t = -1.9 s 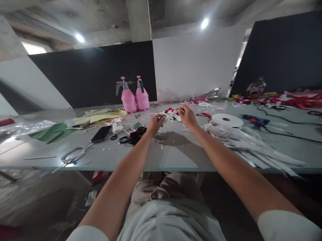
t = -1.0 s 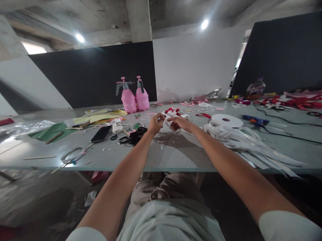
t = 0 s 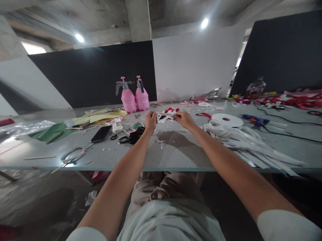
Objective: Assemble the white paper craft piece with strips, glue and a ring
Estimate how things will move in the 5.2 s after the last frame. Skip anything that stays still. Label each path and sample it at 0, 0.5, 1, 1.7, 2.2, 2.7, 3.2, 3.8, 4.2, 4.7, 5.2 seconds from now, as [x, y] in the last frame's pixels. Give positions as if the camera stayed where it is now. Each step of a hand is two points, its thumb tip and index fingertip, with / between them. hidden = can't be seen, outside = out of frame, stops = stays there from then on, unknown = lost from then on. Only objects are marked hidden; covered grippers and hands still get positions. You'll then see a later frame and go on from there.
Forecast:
left hand: [157, 112]/[156, 116] [169, 117]/[164, 121] [168, 115]/[161, 122] [155, 108]/[156, 116] [154, 109]/[154, 115] [166, 113]/[164, 113] [167, 113]/[164, 116] [172, 121]/[168, 123] [171, 122]/[167, 117] [168, 121]/[167, 116] [166, 121]/[167, 121]
right hand: [172, 116]/[174, 120] [166, 119]/[168, 123] [172, 111]/[174, 116] [178, 104]/[178, 110] [174, 111]/[174, 111] [169, 114]/[171, 114] [167, 116]/[170, 118] [166, 118]/[168, 120] [168, 117]/[169, 117] [166, 118]/[169, 122] [168, 120]/[169, 120]

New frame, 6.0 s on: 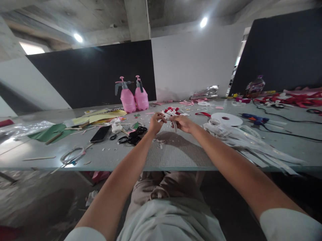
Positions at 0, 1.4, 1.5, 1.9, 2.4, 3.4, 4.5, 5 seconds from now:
white strip bow craft piece: [170, 119] [170, 119] [170, 119] [169, 119] [164, 116] [166, 116] [165, 119] [164, 119]
left hand: [164, 121]/[164, 122] [168, 119]/[166, 119] [167, 120]/[166, 119] [167, 120]/[166, 121] [159, 115]/[159, 115] [169, 118]/[167, 120] stops

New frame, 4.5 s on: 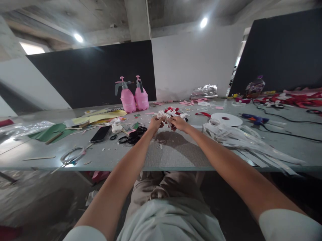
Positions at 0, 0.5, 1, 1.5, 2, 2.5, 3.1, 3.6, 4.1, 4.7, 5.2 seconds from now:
left hand: [167, 115]/[164, 120] [167, 116]/[165, 118] [171, 118]/[167, 122] [169, 117]/[166, 124] [168, 117]/[166, 122] [168, 114]/[166, 121] [168, 116]/[167, 122] [166, 119]/[165, 115] [163, 119]/[164, 116] [160, 115]/[161, 117] [158, 111]/[160, 113]
right hand: [164, 118]/[168, 125] [165, 117]/[168, 122] [171, 116]/[173, 117] [171, 117]/[168, 118] [170, 118]/[168, 118] [166, 120]/[163, 118] [165, 119]/[165, 122] [169, 115]/[167, 113] [168, 117]/[166, 116] [166, 117]/[163, 114] [167, 116]/[163, 110]

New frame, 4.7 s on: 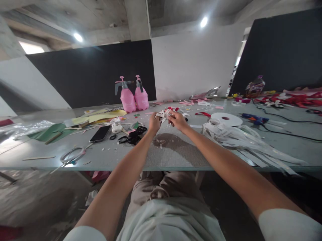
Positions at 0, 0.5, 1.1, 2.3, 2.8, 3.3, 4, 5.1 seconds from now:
right hand: [166, 117]/[163, 114] [167, 116]/[163, 110] [163, 116]/[162, 115] [169, 112]/[168, 106] [169, 112]/[169, 116] [167, 114]/[171, 119] stops

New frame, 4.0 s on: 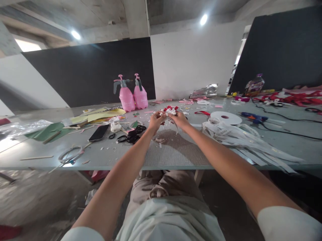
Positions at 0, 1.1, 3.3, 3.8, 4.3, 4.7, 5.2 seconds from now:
white strip bow craft piece: [167, 117] [166, 117] [166, 123] [167, 124] [169, 123] stops
blue hot glue gun: [255, 117] [255, 117] [255, 117] [249, 118] [214, 112] [184, 107] [180, 109]

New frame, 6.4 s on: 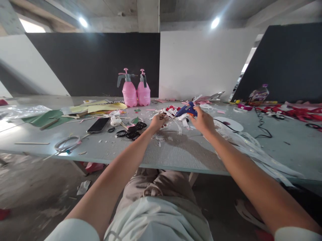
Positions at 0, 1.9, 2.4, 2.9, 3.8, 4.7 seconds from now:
white strip bow craft piece: [170, 120] hidden hidden [159, 119] [165, 118] [168, 116]
blue hot glue gun: [187, 109] [245, 125] stops
black elastic ring: hidden hidden hidden [145, 105] [169, 122] [169, 123]
right hand: [191, 116]/[193, 110] [143, 124]/[143, 121] [143, 122]/[143, 120] [147, 102]/[146, 103] [170, 119]/[171, 118] [169, 120]/[170, 113]

